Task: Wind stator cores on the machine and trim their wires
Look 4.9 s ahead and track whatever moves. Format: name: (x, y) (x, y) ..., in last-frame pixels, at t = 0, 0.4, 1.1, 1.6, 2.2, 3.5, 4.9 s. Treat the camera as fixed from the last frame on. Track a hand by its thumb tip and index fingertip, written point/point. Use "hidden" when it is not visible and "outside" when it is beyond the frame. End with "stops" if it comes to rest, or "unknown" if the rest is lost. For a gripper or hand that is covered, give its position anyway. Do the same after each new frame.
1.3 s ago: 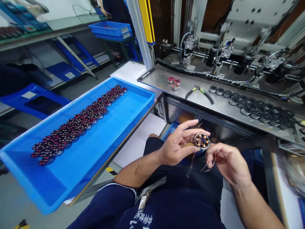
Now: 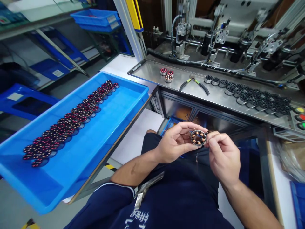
copper-wound stator core: (198, 137) (198, 138) (198, 143) (197, 142) (195, 144) (198, 145) (209, 153)
left hand: (199, 150)/(200, 129) (204, 149)/(203, 131) (205, 156)/(206, 137) (204, 155)/(204, 135) (199, 155)/(205, 138) (202, 158)/(209, 139) (216, 173)/(219, 148)
right hand: (210, 140)/(211, 146) (209, 146)/(210, 144) (216, 140)/(212, 147) (210, 148)/(211, 153) (216, 146)/(212, 151) (212, 159)/(212, 167) (216, 161)/(215, 168)

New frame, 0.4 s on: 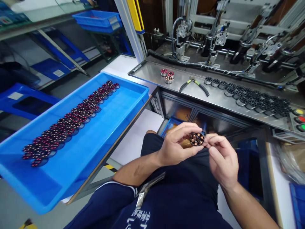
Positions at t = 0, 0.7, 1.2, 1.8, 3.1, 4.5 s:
copper-wound stator core: (197, 139) (197, 144) (196, 143) (194, 145) (197, 145) (208, 154)
left hand: (203, 150)/(202, 132) (204, 157)/(205, 137) (203, 156)/(203, 136) (198, 156)/(204, 139) (201, 159)/(208, 140) (214, 173)/(217, 149)
right hand: (208, 147)/(209, 144) (215, 140)/(211, 148) (209, 149)/(210, 154) (215, 147)/(211, 151) (210, 159)/(210, 167) (215, 161)/(214, 168)

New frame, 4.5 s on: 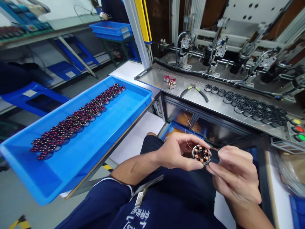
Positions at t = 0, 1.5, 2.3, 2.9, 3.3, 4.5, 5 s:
copper-wound stator core: (202, 155) (205, 146) (204, 150) (204, 151) (203, 155) (205, 150) (200, 158)
left hand: (205, 172)/(210, 150) (196, 151)/(203, 143) (205, 168)/(204, 144) (203, 163)/(207, 143) (195, 164)/(205, 154) (203, 161)/(206, 145) (193, 159)/(206, 167)
right hand: (209, 163)/(206, 168) (216, 149)/(214, 152) (214, 153)/(211, 158) (207, 148)/(206, 158) (212, 152)/(209, 157) (215, 159)/(212, 158) unknown

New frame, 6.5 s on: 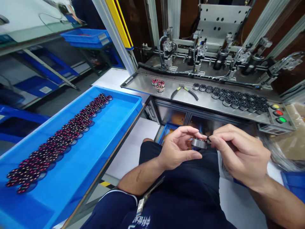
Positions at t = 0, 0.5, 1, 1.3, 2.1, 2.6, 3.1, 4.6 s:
copper-wound stator core: (199, 143) (195, 136) (200, 143) (202, 144) (204, 146) (198, 147) (194, 154) (154, 131)
left hand: (204, 160)/(197, 132) (196, 149)/(191, 134) (200, 160)/(197, 138) (205, 164)/(202, 137) (205, 160)/(206, 141) (201, 158)/(209, 139) (196, 163)/(204, 147) (156, 132)/(157, 127)
right hand: (212, 137)/(212, 146) (201, 143)/(201, 155) (206, 145)/(192, 142) (200, 151)/(205, 138) (212, 150)/(213, 154) (228, 149)/(222, 146) (200, 158)/(209, 163) (182, 99)/(188, 88)

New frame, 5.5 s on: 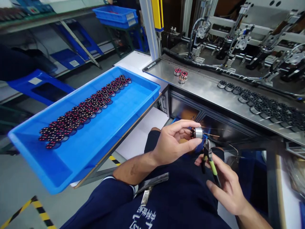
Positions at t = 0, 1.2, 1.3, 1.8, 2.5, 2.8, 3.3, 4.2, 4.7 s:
copper-wound stator core: (197, 133) (196, 134) (196, 135) (196, 137) (199, 141) (199, 139) (200, 140) (197, 141) (185, 134)
green and black cutting pliers: (209, 160) (210, 162) (209, 162) (208, 161) (208, 160) (215, 156) (218, 171) (215, 168) (225, 113)
left hand: (203, 143)/(201, 127) (200, 139)/(200, 131) (199, 139)/(201, 131) (199, 143)/(201, 135) (200, 148)/(205, 140) (200, 153)/(201, 136) (199, 150)/(206, 142) (197, 149)/(203, 136) (177, 139)/(185, 118)
right hand: (208, 179)/(208, 152) (209, 179)/(207, 153) (209, 179)/(206, 153) (207, 176)/(204, 153) (206, 173)/(206, 150) (212, 170)/(213, 148) (220, 196)/(215, 163) (215, 186)/(211, 160) (220, 125)/(223, 106)

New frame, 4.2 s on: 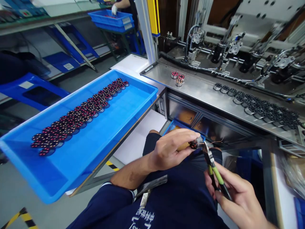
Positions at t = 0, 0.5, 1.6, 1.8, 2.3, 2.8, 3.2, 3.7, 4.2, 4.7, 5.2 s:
copper-wound stator core: (195, 143) (184, 136) (113, 99) (108, 97) hidden hidden hidden hidden hidden hidden hidden
red-wound stator core: (174, 75) (174, 75) (174, 75) (174, 75) (174, 75) (174, 75) (164, 65) (193, 141) (202, 145) (202, 143) (199, 144)
green and black cutting pliers: (213, 169) (222, 115) (200, 85) stops
left hand: (196, 150)/(201, 138) (176, 141)/(183, 121) (119, 102)/(116, 95) (117, 99)/(113, 94) (129, 98)/(124, 92) (177, 70)/(175, 68) (169, 72)/(163, 53) (194, 154)/(190, 124) (200, 153)/(203, 131) (199, 156)/(204, 129) (201, 158)/(199, 128)
right hand: (214, 185)/(209, 160) (217, 126)/(219, 108) (198, 90)/(205, 89) (198, 91)/(203, 89) (198, 91)/(202, 90) (204, 86)/(213, 74) (207, 84)/(210, 77) (212, 148)/(213, 160) (190, 167)/(189, 165) (216, 149)/(210, 158) (208, 165)/(208, 167)

